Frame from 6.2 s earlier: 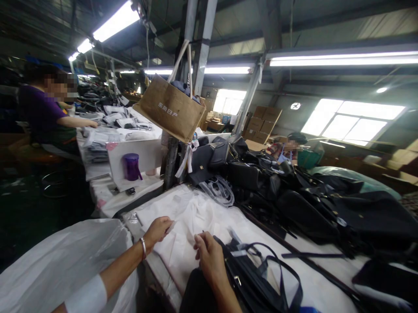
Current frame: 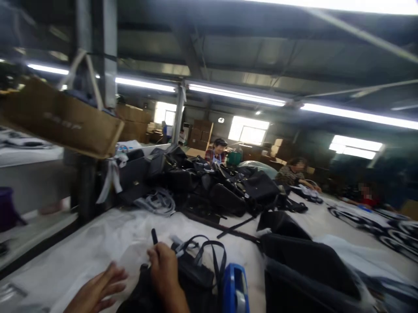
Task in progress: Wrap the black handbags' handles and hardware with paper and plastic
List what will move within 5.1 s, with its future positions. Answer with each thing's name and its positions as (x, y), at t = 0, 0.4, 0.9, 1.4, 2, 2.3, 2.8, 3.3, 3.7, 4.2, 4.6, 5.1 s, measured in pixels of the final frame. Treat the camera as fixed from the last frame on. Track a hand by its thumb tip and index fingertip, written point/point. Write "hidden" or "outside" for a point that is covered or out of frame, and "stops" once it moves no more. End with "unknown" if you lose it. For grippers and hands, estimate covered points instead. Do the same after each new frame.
black handbag: (176, 285) (158, 299) (155, 287) (154, 283) (156, 283) (152, 288) (155, 289) (155, 299) (158, 302) (158, 299) (150, 299) (159, 307)
short translucent plastic sleeve: (133, 258) (92, 260) (93, 246) (91, 243) (95, 246) (91, 249) (85, 246) (91, 246) (99, 256) (99, 251) (114, 247) (114, 247)
left hand: (125, 258)/(127, 271) (133, 256)/(137, 258) (122, 246)/(121, 254) (121, 243)/(121, 253) (126, 250)/(126, 261) (131, 259)/(131, 270) (129, 260)/(130, 270) (130, 259)/(131, 264) (137, 265)/(136, 274) (139, 267)/(138, 276) (138, 264)/(136, 278) (94, 292)/(100, 287)
right hand: (152, 253)/(150, 260) (141, 258)/(139, 268) (148, 255)/(149, 245) (139, 263)/(137, 270) (137, 263)/(138, 251) (132, 267)/(135, 249) (132, 269)/(132, 251) (154, 260)/(153, 245) (176, 271)/(174, 267) (138, 265)/(137, 270) (139, 270)/(139, 268) (163, 263)/(165, 264)

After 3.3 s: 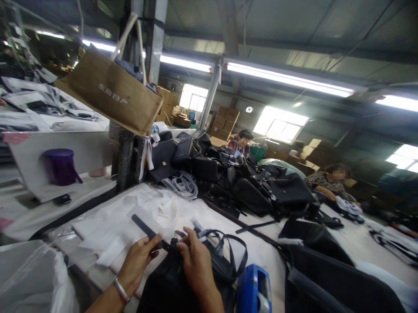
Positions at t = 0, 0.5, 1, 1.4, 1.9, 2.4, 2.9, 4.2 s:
short translucent plastic sleeve: (144, 227) (150, 238) (151, 234) (166, 232) stops
short translucent plastic sleeve: hidden hidden hidden (110, 250) (110, 250) (110, 250) (109, 254) (150, 245)
left hand: (163, 236)/(163, 240) (169, 243)/(167, 249) (170, 245)/(169, 252) (170, 242)/(167, 253) (133, 255)/(137, 251) (123, 269)/(125, 257) (120, 266)/(119, 273) (154, 240)/(152, 252)
right hand: (185, 243)/(184, 229) (202, 257)/(199, 252) (171, 244)/(169, 247) (170, 248)/(170, 245) (189, 245)/(190, 246) (196, 243)/(196, 243) (197, 236)/(195, 238) (160, 244)/(158, 249)

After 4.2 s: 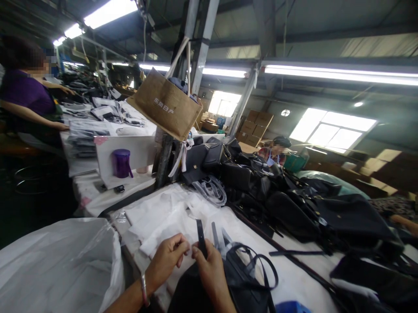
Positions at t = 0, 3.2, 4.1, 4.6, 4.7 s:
black handbag: (219, 287) (212, 279) (217, 290) (227, 291) (230, 290)
short translucent plastic sleeve: (189, 246) (227, 239) stops
long translucent plastic sleeve: hidden (158, 269) (165, 273) (186, 281) (189, 279)
left hand: (190, 241)/(188, 253) (170, 255)/(167, 260) (183, 260)/(174, 271) (202, 275)/(191, 288) (204, 278)/(194, 292)
right hand: (196, 248)/(193, 251) (214, 283)/(213, 299) (223, 278)/(225, 287) (210, 282)/(211, 288) (203, 284)/(202, 282)

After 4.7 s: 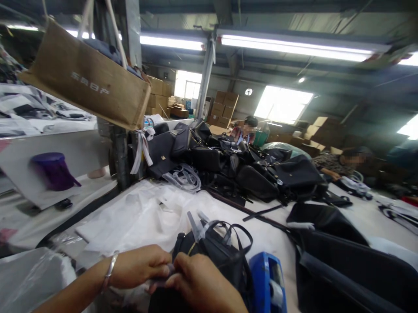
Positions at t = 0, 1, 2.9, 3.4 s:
black handbag: (204, 271) (199, 272) (197, 268) (196, 283)
long translucent plastic sleeve: (157, 281) (191, 237) (144, 294) (140, 308)
left hand: (174, 273)/(165, 291) (189, 240)/(197, 230) outside unknown
right hand: (174, 279)/(174, 276) (206, 252)/(195, 247) (193, 264)/(189, 265) (192, 269)/(185, 273)

